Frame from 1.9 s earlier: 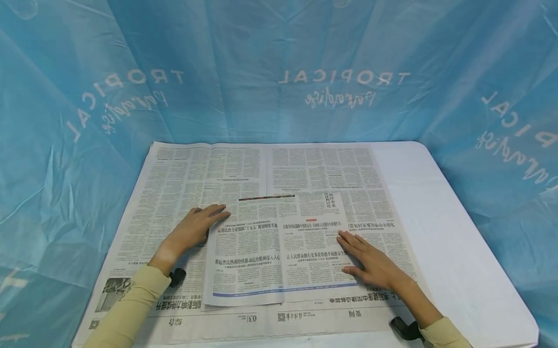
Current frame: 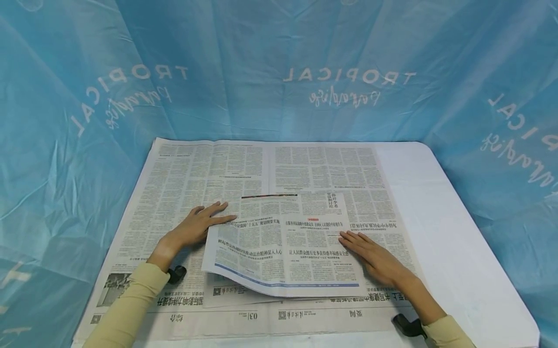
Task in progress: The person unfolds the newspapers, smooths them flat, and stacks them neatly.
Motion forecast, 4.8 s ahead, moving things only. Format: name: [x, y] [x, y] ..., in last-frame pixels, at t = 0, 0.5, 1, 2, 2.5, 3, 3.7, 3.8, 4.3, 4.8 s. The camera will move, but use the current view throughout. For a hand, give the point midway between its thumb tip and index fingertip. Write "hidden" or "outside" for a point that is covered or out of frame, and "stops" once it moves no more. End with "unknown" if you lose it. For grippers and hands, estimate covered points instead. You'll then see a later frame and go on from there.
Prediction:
Chinese newspaper with colorful illustrations: [285, 240] [284, 239] [285, 239] [284, 237] [285, 233] [287, 229] stops
left hand: [229, 226] [230, 226] [229, 226] [228, 225] [215, 201] [216, 212] [222, 205] [221, 203] [223, 198] [222, 195]
right hand: [350, 248] [347, 241] [343, 238] [344, 234] [345, 228] [350, 213] [355, 203] [357, 202] [357, 198] [352, 196]

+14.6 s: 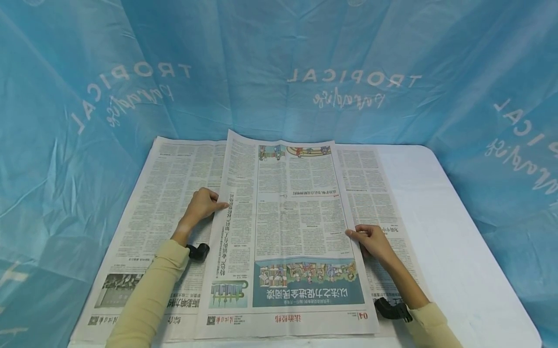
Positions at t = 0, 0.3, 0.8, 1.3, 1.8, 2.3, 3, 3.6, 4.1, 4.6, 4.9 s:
left hand: [225, 205] [225, 205] [226, 205] [222, 200] [232, 200] [277, 197] [314, 196] [332, 193] [332, 192] [340, 191] [340, 193]
right hand: [347, 235] [348, 241] [349, 244] stops

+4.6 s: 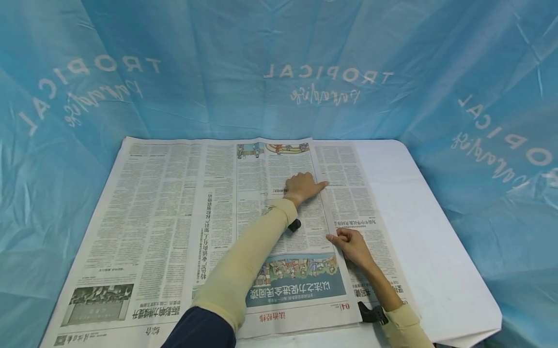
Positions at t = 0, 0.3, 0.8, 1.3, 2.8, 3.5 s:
Chinese newspaper with colorful illustrations: [264, 225] [264, 226] [265, 226] [265, 226] [275, 227] hidden
left hand: [320, 187] [320, 189] [318, 188] [313, 188] [302, 189] unknown
right hand: [334, 242] [332, 241] [332, 240] [336, 226] [326, 209] unknown

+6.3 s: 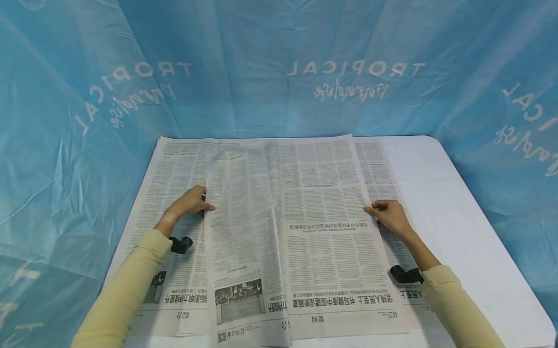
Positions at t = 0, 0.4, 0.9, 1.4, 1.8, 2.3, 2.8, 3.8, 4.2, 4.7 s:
Chinese newspaper with colorful illustrations: [289, 228] [285, 228] [279, 228] [275, 228] [272, 228] [268, 228] [269, 227] [275, 224] stops
left hand: [213, 204] [199, 205] [187, 204] [181, 197] [178, 201] [166, 203] [154, 201] [143, 199] stops
right hand: [369, 210] [373, 209] [380, 208] [385, 208] [388, 208] [391, 207] [396, 207] [406, 207] stops

